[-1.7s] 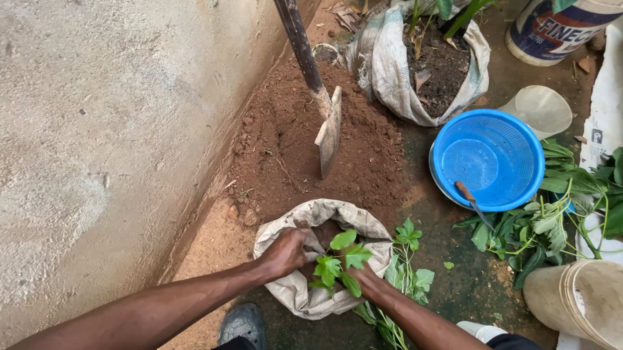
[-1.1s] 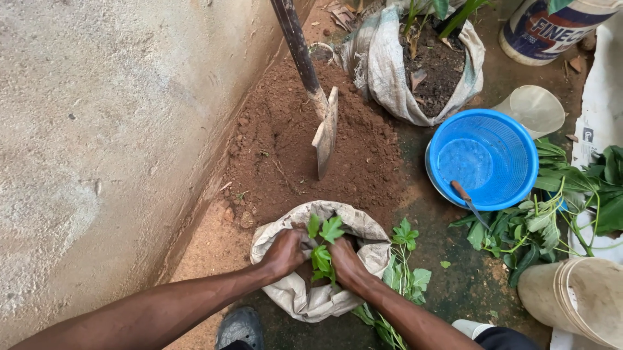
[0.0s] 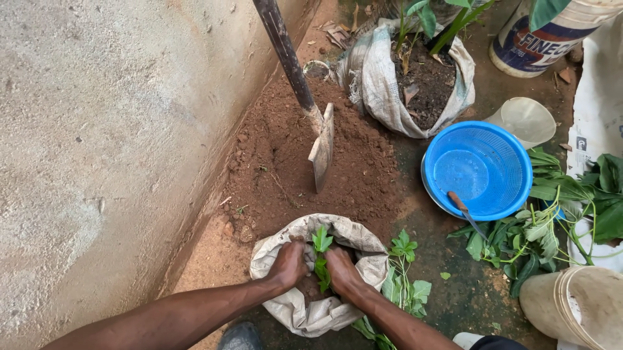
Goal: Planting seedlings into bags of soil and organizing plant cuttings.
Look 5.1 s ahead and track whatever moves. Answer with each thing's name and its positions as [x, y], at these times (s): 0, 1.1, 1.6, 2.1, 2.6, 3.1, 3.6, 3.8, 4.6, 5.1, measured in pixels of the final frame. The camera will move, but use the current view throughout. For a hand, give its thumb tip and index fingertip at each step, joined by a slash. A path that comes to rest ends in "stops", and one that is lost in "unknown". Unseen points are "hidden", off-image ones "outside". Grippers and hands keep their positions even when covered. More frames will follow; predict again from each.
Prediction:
green leafy seedling: [321, 258] [317, 253] [320, 252] [326, 261] [321, 260] [322, 260] [321, 261] [325, 263] [328, 274] [333, 275]
left hand: [302, 264]/[309, 259] [303, 262]/[305, 257] [303, 264]/[308, 259] [300, 263]/[306, 256] [302, 265]/[308, 258] [300, 266]/[312, 260] [300, 266]/[310, 262] [297, 265]/[311, 257] [296, 256]/[308, 251] [325, 270]/[323, 264]
right hand: [329, 255]/[328, 265] [332, 252]/[330, 267] [332, 260]/[332, 265] [330, 262]/[328, 265] [329, 264]/[327, 263] [330, 263]/[329, 264] [330, 262]/[327, 262] [342, 256]/[327, 254] [366, 256]/[346, 240] [385, 220]/[378, 213]

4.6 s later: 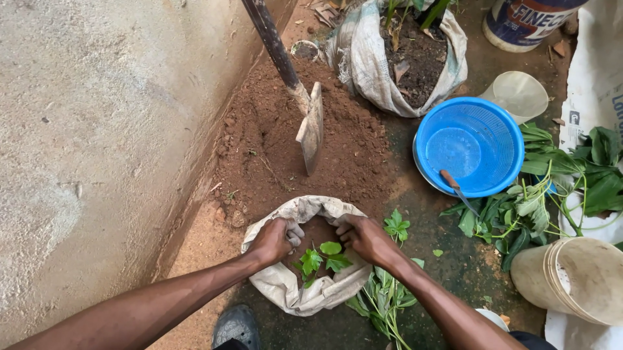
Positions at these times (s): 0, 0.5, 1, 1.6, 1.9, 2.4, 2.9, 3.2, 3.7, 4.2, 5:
green leafy seedling: [320, 260] [325, 261] [318, 236] [312, 234] [308, 235] [313, 234] [314, 232] [317, 232] [315, 228] [318, 231] [318, 234]
long-handled shovel: [289, 77] [289, 77] [289, 77] [270, 45] [299, 46] [426, 107] [462, 165] [469, 161] [471, 165] [470, 169] [441, 178]
left hand: [288, 244]/[299, 238] [318, 256]/[316, 251] [311, 240]/[304, 234] [307, 240]/[304, 234] [310, 236]/[308, 233] [299, 221]/[310, 230] [302, 235]/[311, 231] [305, 245]/[312, 233] [307, 226]/[315, 231] [299, 221]/[309, 229] [303, 226]/[312, 232]
right hand: [358, 241]/[337, 226] [375, 205]/[368, 198] [365, 189]/[362, 179] [265, 46]/[269, 34] [292, 51]/[296, 39] [420, 103]/[438, 97] [525, 164]/[533, 163] [535, 168]/[547, 164] [532, 173]/[547, 168] [530, 177]/[546, 171] [476, 185]/[480, 183]

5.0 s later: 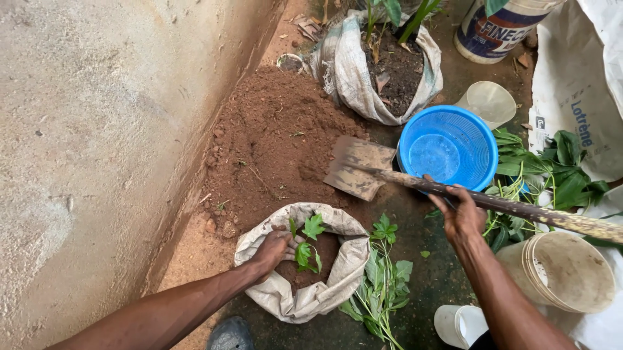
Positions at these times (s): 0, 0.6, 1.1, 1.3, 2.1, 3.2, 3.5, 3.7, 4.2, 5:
long-handled shovel: [421, 184] [401, 178] [429, 170] [449, 177] [455, 187] [452, 179] [447, 171] [433, 149] [417, 173] [377, 177]
left hand: [290, 236]/[300, 241] [288, 243]/[294, 244] [282, 222]/[299, 242] [280, 222]/[297, 242] [281, 223]/[295, 245] [285, 226]/[295, 243] stops
right hand: [453, 188]/[456, 187] [421, 180]/[423, 177] [483, 178]/[483, 175] [525, 182]/[522, 176] [539, 188]/[537, 176] [548, 188]/[550, 182] [555, 181]/[559, 172] [520, 157]/[527, 145] [455, 173]/[457, 171] [385, 176]/[388, 175]

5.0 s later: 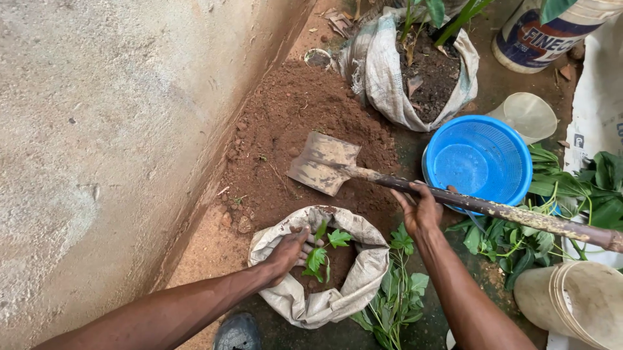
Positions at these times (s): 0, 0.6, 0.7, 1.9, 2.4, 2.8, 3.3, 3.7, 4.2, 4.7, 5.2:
long-handled shovel: [404, 185] [418, 186] [432, 185] [484, 210] [482, 207] [478, 172] [425, 68] [331, 45] [305, 51] [321, 95] [321, 95]
knife with wooden handle: [456, 193] [456, 193] [456, 193] [456, 193] [456, 193] [456, 193] [456, 193] [456, 193] [456, 193] [467, 202] [472, 206]
left hand: [306, 228]/[321, 246] [306, 226]/[318, 243] [307, 226]/[318, 244] [303, 217]/[315, 234] [302, 214]/[315, 239] [299, 214]/[315, 238] [302, 217]/[308, 228] [301, 223]/[311, 233] [303, 231]/[315, 237] [304, 237]/[314, 236] [305, 239]/[311, 240]
right hand: [414, 185]/[417, 183] [435, 188]/[435, 185] [452, 189]/[452, 185] [578, 213]/[576, 207] [583, 217]/[584, 202] [615, 174]/[614, 164] [425, 42]/[451, 34] [327, 56]/[343, 36] [304, 63]/[319, 40] [442, 179]/[451, 172] [478, 211]/[477, 209]

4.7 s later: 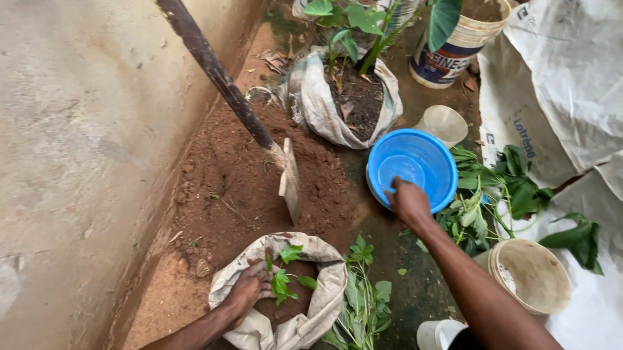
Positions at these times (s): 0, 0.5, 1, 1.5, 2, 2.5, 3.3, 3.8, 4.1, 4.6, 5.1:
knife with wooden handle: [410, 215] [417, 213] [422, 208] [377, 206] [308, 263] [290, 277] [294, 268] [279, 324] [285, 318] [280, 320] [278, 321]
left hand: [268, 273]/[278, 270] [269, 275]/[276, 274] [271, 289]/[279, 276] [277, 286]/[279, 278] [272, 287]/[276, 270] [272, 291]/[279, 279] [273, 294]/[274, 273] [280, 286]/[276, 282] [281, 285]/[268, 277] [277, 286]/[267, 281] [274, 288]/[263, 282]
right hand: [385, 194]/[393, 186] [424, 217]/[423, 215] [422, 198]/[411, 201] [396, 192]/[386, 192] [320, 256]/[310, 258] [298, 279]/[291, 274] [308, 274]/[304, 277] [300, 336]/[278, 325] [308, 336]/[282, 320] [306, 338]/[280, 321] [300, 339]/[277, 322]

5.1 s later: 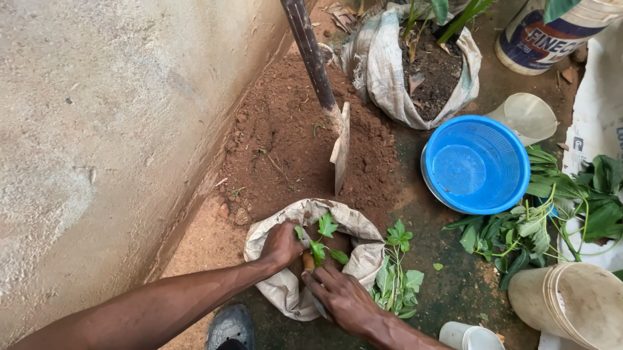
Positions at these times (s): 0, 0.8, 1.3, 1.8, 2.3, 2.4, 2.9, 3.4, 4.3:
green leafy seedling: [321, 242] [316, 250] [316, 250] [315, 253] [313, 251] [313, 253] [312, 253] [314, 255] [320, 246]
knife with wooden handle: [311, 274] [323, 235] [318, 233] [317, 239] [321, 241] [320, 242] [320, 242] [327, 229] [342, 250]
left hand: [305, 243]/[296, 235] [301, 245]/[294, 241] [301, 246]/[293, 242] [300, 247]/[292, 244] [296, 246]/[290, 244] [295, 248]/[290, 247] [299, 245]/[290, 245] [292, 248]/[289, 248] [305, 243]/[305, 238]
right hand: [324, 296]/[305, 275] [331, 241]/[323, 235] [329, 244]/[320, 236] [328, 252]/[315, 243] [331, 249]/[319, 242] [329, 250]/[318, 242] [326, 253]/[316, 246] [335, 246]/[325, 236] [351, 250]/[338, 248]

